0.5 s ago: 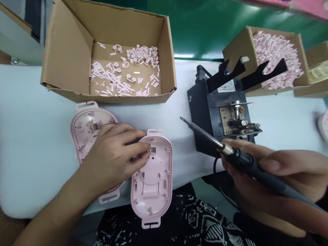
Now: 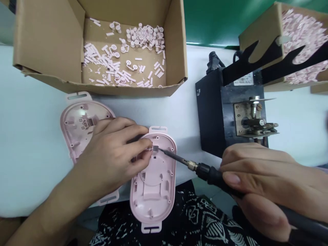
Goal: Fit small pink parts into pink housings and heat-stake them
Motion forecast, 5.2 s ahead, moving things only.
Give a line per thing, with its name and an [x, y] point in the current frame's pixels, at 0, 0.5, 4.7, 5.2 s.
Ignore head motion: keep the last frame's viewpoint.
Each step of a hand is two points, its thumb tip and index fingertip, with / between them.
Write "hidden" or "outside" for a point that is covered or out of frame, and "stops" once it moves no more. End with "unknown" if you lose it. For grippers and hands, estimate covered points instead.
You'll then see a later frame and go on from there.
pink oval plastic housing: [86, 137] [86, 137] [109, 168] [108, 169]
pink oval plastic housing: [153, 179] [154, 181] [160, 182] [160, 182]
black soldering iron: [225, 181] [216, 167] hidden [160, 164]
left hand: [148, 147]/[149, 148] [151, 146]/[152, 145] [93, 144]/[89, 138] [93, 145]/[90, 139]
right hand: [236, 192]/[238, 183] [216, 160]/[219, 170] unknown

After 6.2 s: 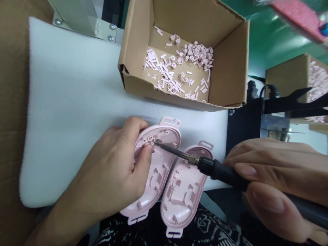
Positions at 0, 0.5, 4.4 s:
pink oval plastic housing: [153, 172] [150, 161] [309, 157]
black soldering iron: [231, 175] outside [313, 135]
left hand: [148, 142]/[149, 134] [202, 170]/[185, 159] unknown
right hand: [238, 182]/[225, 177] [327, 149]/outside unknown

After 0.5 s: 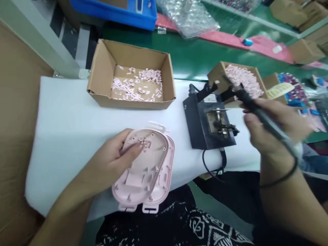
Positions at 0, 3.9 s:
pink oval plastic housing: [142, 168] [265, 133]
black soldering iron: [259, 113] [232, 113]

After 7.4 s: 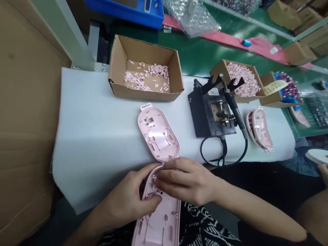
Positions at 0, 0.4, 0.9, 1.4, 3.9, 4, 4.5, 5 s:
pink oval plastic housing: [159, 212] [174, 209] [195, 207] [198, 207] [225, 190] [216, 193] [205, 202] [204, 189]
left hand: [158, 196]/[161, 161] [172, 184]/[172, 159] [184, 182]/[185, 186] [188, 185]/[190, 189] [202, 173]/[199, 160] [197, 176]/[197, 160] [194, 179]/[196, 161] [189, 175]/[191, 157]
right hand: [164, 188]/[158, 183] [182, 182]/[174, 180] [196, 178]/[188, 164] [201, 180]/[191, 165] [221, 177]/[210, 167] [218, 180]/[211, 173] [209, 185]/[200, 179] [214, 187]/[199, 179]

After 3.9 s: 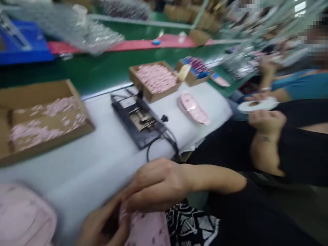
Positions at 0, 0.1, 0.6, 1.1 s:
pink oval plastic housing: [146, 227] [138, 240] outside [136, 234]
left hand: [131, 213]/[134, 190] [131, 217]/[134, 190] [130, 222]/[135, 191] [128, 217]/[129, 190]
right hand: [130, 222]/[119, 214] [134, 223]/[126, 218] [139, 226]/[131, 222] [147, 220]/[128, 224]

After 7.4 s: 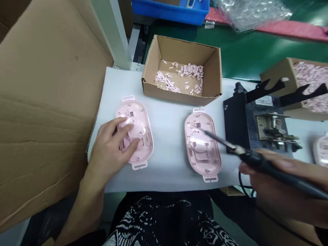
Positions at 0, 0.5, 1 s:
black soldering iron: hidden [230, 136] [229, 148]
pink oval plastic housing: [134, 132] [172, 149] [174, 148]
left hand: [134, 139]/[132, 128] [166, 152]/[171, 144] [164, 154]/[170, 143]

